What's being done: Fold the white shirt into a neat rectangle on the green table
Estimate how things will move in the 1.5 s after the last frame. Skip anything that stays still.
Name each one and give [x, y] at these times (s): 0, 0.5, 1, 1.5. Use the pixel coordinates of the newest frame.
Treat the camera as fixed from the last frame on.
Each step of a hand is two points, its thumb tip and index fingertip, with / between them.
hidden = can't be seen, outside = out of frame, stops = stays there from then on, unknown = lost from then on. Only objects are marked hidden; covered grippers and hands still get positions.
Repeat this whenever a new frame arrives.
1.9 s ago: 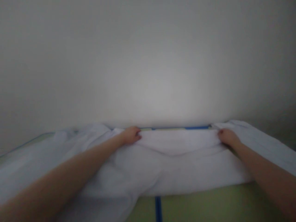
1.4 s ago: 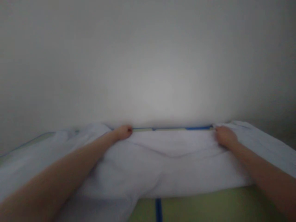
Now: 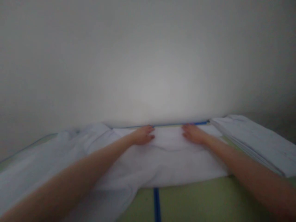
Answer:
white shirt: [166, 157] [165, 157] [164, 157] [157, 164]
left hand: [152, 137]/[153, 130] [143, 140]/[138, 131] [118, 131]/[119, 127] outside/[87, 208]
right hand: [184, 136]/[182, 129] [193, 140]/[194, 132] [197, 140]/[196, 133] [203, 179]/[193, 159]

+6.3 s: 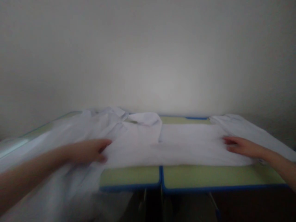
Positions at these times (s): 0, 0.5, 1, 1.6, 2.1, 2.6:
white shirt: [169, 145] [169, 145] [169, 144] [168, 146] [166, 147] [157, 144]

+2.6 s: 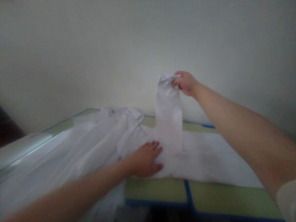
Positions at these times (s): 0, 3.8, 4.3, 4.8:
white shirt: [190, 155] [197, 155] [199, 156] [202, 154]
left hand: [162, 167]/[163, 149] [166, 140]/[165, 144] [182, 146]/[182, 149] [184, 142]/[182, 144]
right hand: [172, 81]/[173, 79] [252, 152]/[248, 154] [249, 153]/[250, 155] unknown

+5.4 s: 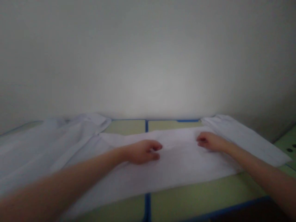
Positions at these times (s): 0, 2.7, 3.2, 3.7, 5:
white shirt: [166, 160] [163, 158] [162, 158] [163, 155] [160, 152]
left hand: [159, 157]/[158, 155] [99, 134]/[101, 133] [103, 135]/[109, 132] unknown
right hand: [200, 144]/[199, 143] [206, 139]/[204, 137] unknown

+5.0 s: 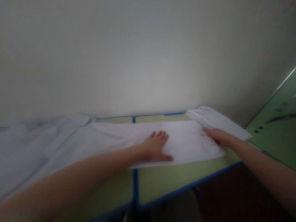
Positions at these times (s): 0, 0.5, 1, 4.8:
white shirt: [146, 145] [143, 143] [141, 143] [94, 159]
left hand: [172, 159]/[170, 136] [193, 150]/[187, 135] [192, 146]/[187, 135] [58, 138]/[63, 134]

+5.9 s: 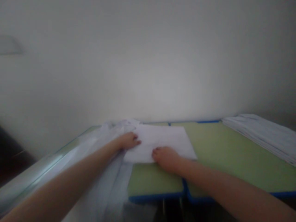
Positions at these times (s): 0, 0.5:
white shirt: [160, 144] [184, 159]
left hand: [143, 143]/[138, 143] [158, 189]/[171, 180]
right hand: [158, 162]/[154, 159] [231, 185]/[213, 164]

